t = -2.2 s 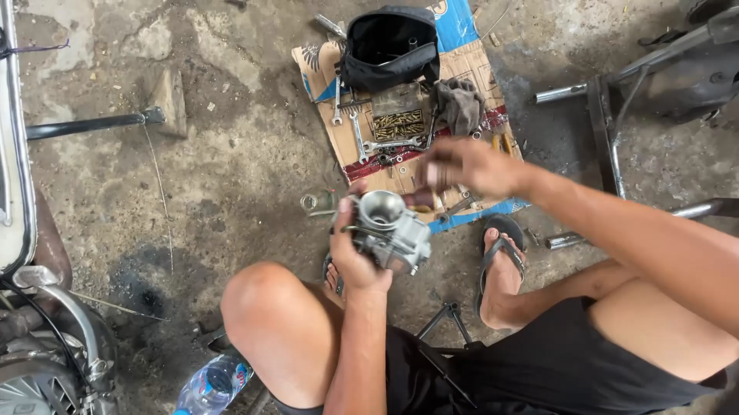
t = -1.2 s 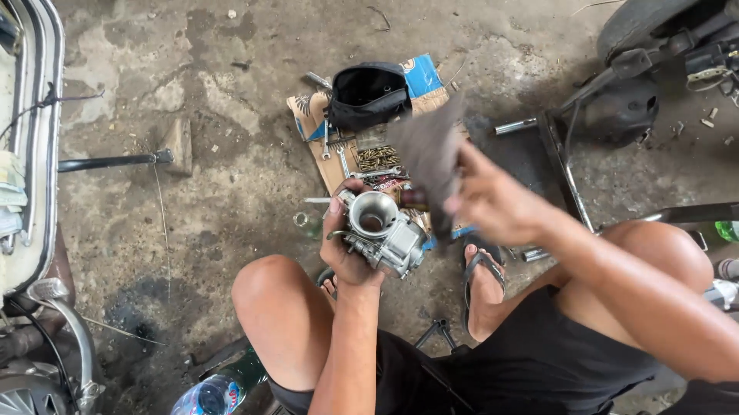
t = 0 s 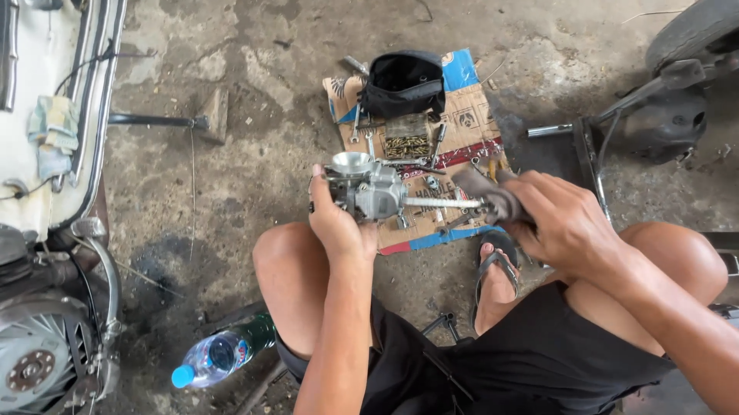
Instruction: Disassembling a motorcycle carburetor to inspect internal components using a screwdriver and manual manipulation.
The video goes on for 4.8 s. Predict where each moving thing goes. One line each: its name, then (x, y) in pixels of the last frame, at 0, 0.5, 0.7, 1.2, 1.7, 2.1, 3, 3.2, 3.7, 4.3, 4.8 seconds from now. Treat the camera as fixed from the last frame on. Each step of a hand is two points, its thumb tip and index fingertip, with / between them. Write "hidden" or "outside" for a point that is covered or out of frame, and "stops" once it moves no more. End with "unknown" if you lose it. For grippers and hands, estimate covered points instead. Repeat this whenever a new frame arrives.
silver metal carburetor: (366, 188) (371, 197) (372, 199) (381, 215) (380, 216) (386, 218) (390, 213) (392, 215) (393, 216) (391, 214) (367, 201)
long screwdriver with brown handle: (476, 204) (464, 238) (461, 240) (458, 248) (456, 249) (461, 252) (461, 247) (464, 248) (465, 255) (463, 249) (488, 222)
gray-brown rag: (494, 196) (480, 253) (477, 240) (472, 247) (471, 244) (476, 241) (474, 229) (475, 236) (475, 242) (472, 239) (500, 233)
left hand: (317, 172)/(338, 168) (330, 176)/(348, 179) (331, 177)/(350, 179) (342, 194)/(360, 198) (342, 196)/(358, 211) (346, 202)/(359, 203) (352, 199)/(372, 213) (354, 199)/(372, 218) (357, 201)/(377, 206) (351, 199)/(358, 194) (324, 191)/(342, 185)
right hand: (504, 212)/(503, 193) (473, 251)/(496, 233) (470, 251)/(497, 235) (478, 248)/(490, 234) (461, 257)/(489, 243) (466, 256)/(501, 254) (464, 243)/(502, 249) (464, 251)/(508, 253) (473, 262)/(517, 259) (470, 257)/(503, 251) (488, 230)/(497, 216)

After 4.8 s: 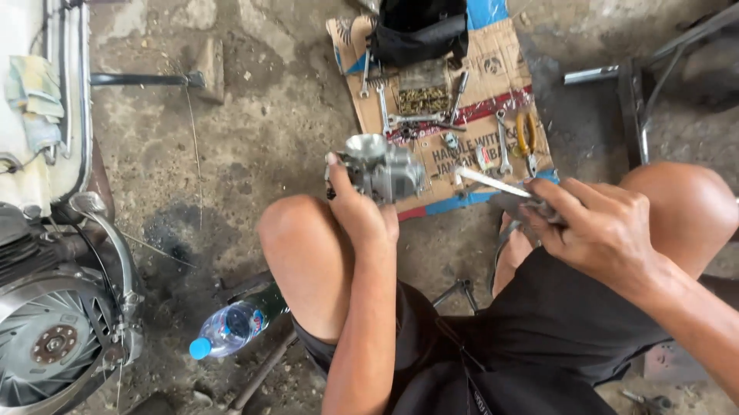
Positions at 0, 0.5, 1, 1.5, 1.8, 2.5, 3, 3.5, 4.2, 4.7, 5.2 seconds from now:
silver metal carburetor: (380, 169) (417, 183) (424, 159) (401, 162) (388, 152) (391, 154) (395, 179) (403, 173) (407, 163) (408, 160) (416, 135)
long screwdriver with brown handle: (522, 194) (479, 137) (495, 111) (473, 176) (479, 197) (484, 196) (476, 213) (481, 219) (481, 214) (481, 214) (505, 185)
gray-brown rag: (538, 207) (500, 206) (494, 171) (504, 190) (477, 221) (507, 204) (497, 210) (500, 211) (509, 210) (508, 217) (536, 188)
left hand: (331, 159)/(351, 152) (352, 164)/(371, 130) (363, 157)/(396, 130) (384, 126)/(371, 123) (346, 128)/(343, 126) (353, 127)/(341, 122) (358, 149)/(354, 161) (364, 154)/(359, 155) (367, 152)/(365, 144) (369, 149)/(363, 142) (365, 120)/(365, 117)
right hand: (521, 202)/(534, 187) (478, 206)/(479, 181) (456, 183)/(483, 146) (490, 202)/(487, 177) (499, 214)/(497, 194) (502, 213)/(500, 190) (487, 229)/(504, 202) (491, 230)/(505, 210) (493, 220)/(512, 210) (492, 222)/(519, 224) (521, 196)/(548, 190)

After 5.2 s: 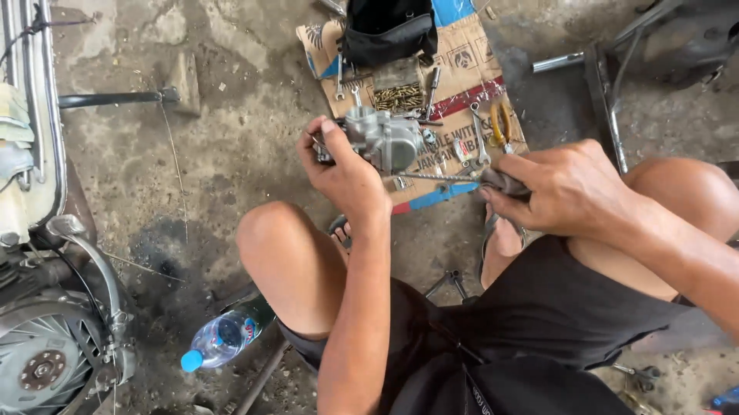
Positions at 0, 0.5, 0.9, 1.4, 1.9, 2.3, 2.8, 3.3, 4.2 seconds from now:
silver metal carburetor: (379, 138) (324, 43) (269, 77) (287, 97) (320, 88) (367, 108) (414, 140) (448, 112) (442, 117)
long screwdriver with brown handle: (471, 179) (486, 84) (483, 23) outside (438, 51) (450, 56) stops
gray-brown rag: (501, 180) (500, 107) (526, 15) (457, 43) (436, 74) (460, 61) stops
left hand: (327, 128)/(328, 124) (252, 28)/(258, 29) (197, 60)/(203, 64) (217, 71)/(223, 77) (270, 66)/(261, 59) (332, 61)/(311, 46) (371, 102)/(379, 77) (361, 116)/(392, 87) (408, 118)/(406, 111)
right hand: (485, 189)/(510, 181) (499, 93)/(518, 81) outside outside/(469, 6) (428, 61)/(447, 42) (384, 192)/(376, 61) (400, 188)/(455, 95) (492, 143)/(464, 89) (488, 134)/(439, 121)

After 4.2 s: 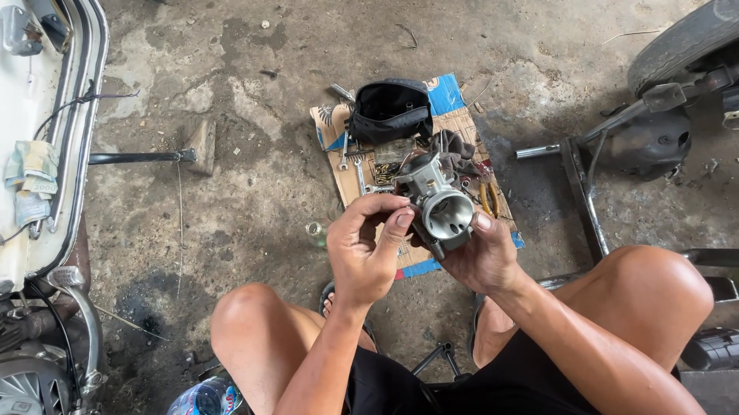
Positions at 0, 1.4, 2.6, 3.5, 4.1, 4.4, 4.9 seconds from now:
silver metal carburetor: (436, 204) (432, 207) (438, 215) (453, 207) (372, 195) (375, 196) (420, 191)
left hand: (407, 208)/(405, 201) (408, 209)/(408, 202) (418, 219)/(411, 215) (466, 264)/(418, 176) (414, 223)/(354, 172) (423, 223)/(368, 189) (438, 224)/(395, 173)
right hand: (477, 222)/(434, 207) (463, 222)/(436, 200) (459, 213)/(441, 161) (500, 212)/(467, 155) (538, 166)/(509, 132) (498, 198)/(482, 145) (418, 230)/(432, 169)

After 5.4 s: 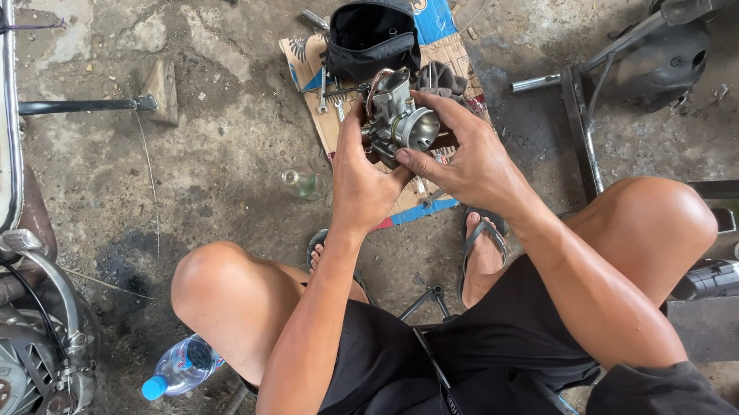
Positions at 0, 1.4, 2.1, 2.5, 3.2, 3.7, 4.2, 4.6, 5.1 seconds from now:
silver metal carburetor: (400, 119) (309, 107) (256, 113) (253, 112) (332, 126) (333, 131) (340, 133) (344, 136) (351, 139)
black-knobbed screw with spring: hidden hidden (376, 146) (368, 123) (447, 137) (444, 146) (445, 148) (445, 149) (425, 146)
left hand: (420, 151)/(370, 93) (297, 136)/(295, 101) (244, 154)/(238, 102) (237, 150)/(249, 109) (310, 161)/(320, 109) (310, 169)/(322, 115) (312, 168)/(325, 116) (320, 168)/(332, 111) (333, 170)/(340, 120)
right hand: (399, 152)/(413, 91) (375, 156)/(380, 147) (374, 137)/(376, 134) (379, 120)/(396, 113) (463, 156)/(461, 126) (462, 162)/(452, 130) (461, 156)/(442, 133) (459, 159)/(440, 135) (440, 157)/(420, 139)

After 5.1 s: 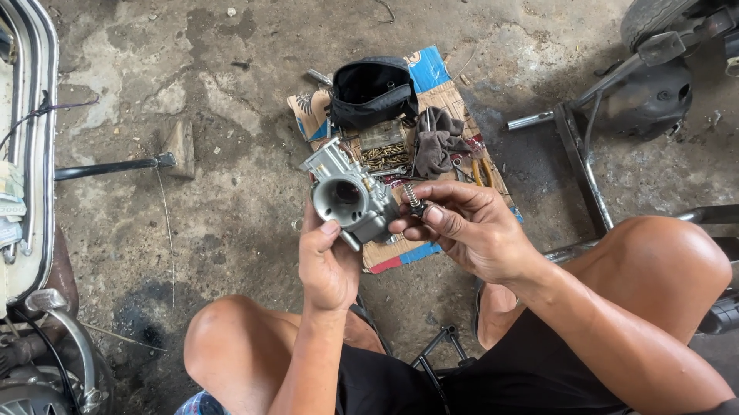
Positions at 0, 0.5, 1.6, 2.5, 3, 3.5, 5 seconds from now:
silver metal carburetor: (348, 196) (348, 203) (372, 205) (368, 205) (369, 206) (370, 209) (366, 214)
black-knobbed screw with spring: (415, 202) (397, 228) (407, 215) (414, 196) (416, 187) (417, 198) (408, 207)
left hand: (332, 226)/(337, 180) (365, 214)/(334, 184) (379, 205)/(365, 189) (371, 207)/(347, 181) (417, 231)/(354, 185) (416, 237)/(382, 199) (403, 229)/(387, 209)
right hand: (429, 212)/(410, 196) (413, 231)/(396, 218) (420, 214)/(403, 202) (427, 194)/(411, 186) (427, 188)/(412, 180) (427, 199)/(410, 190) (418, 202)/(404, 195)

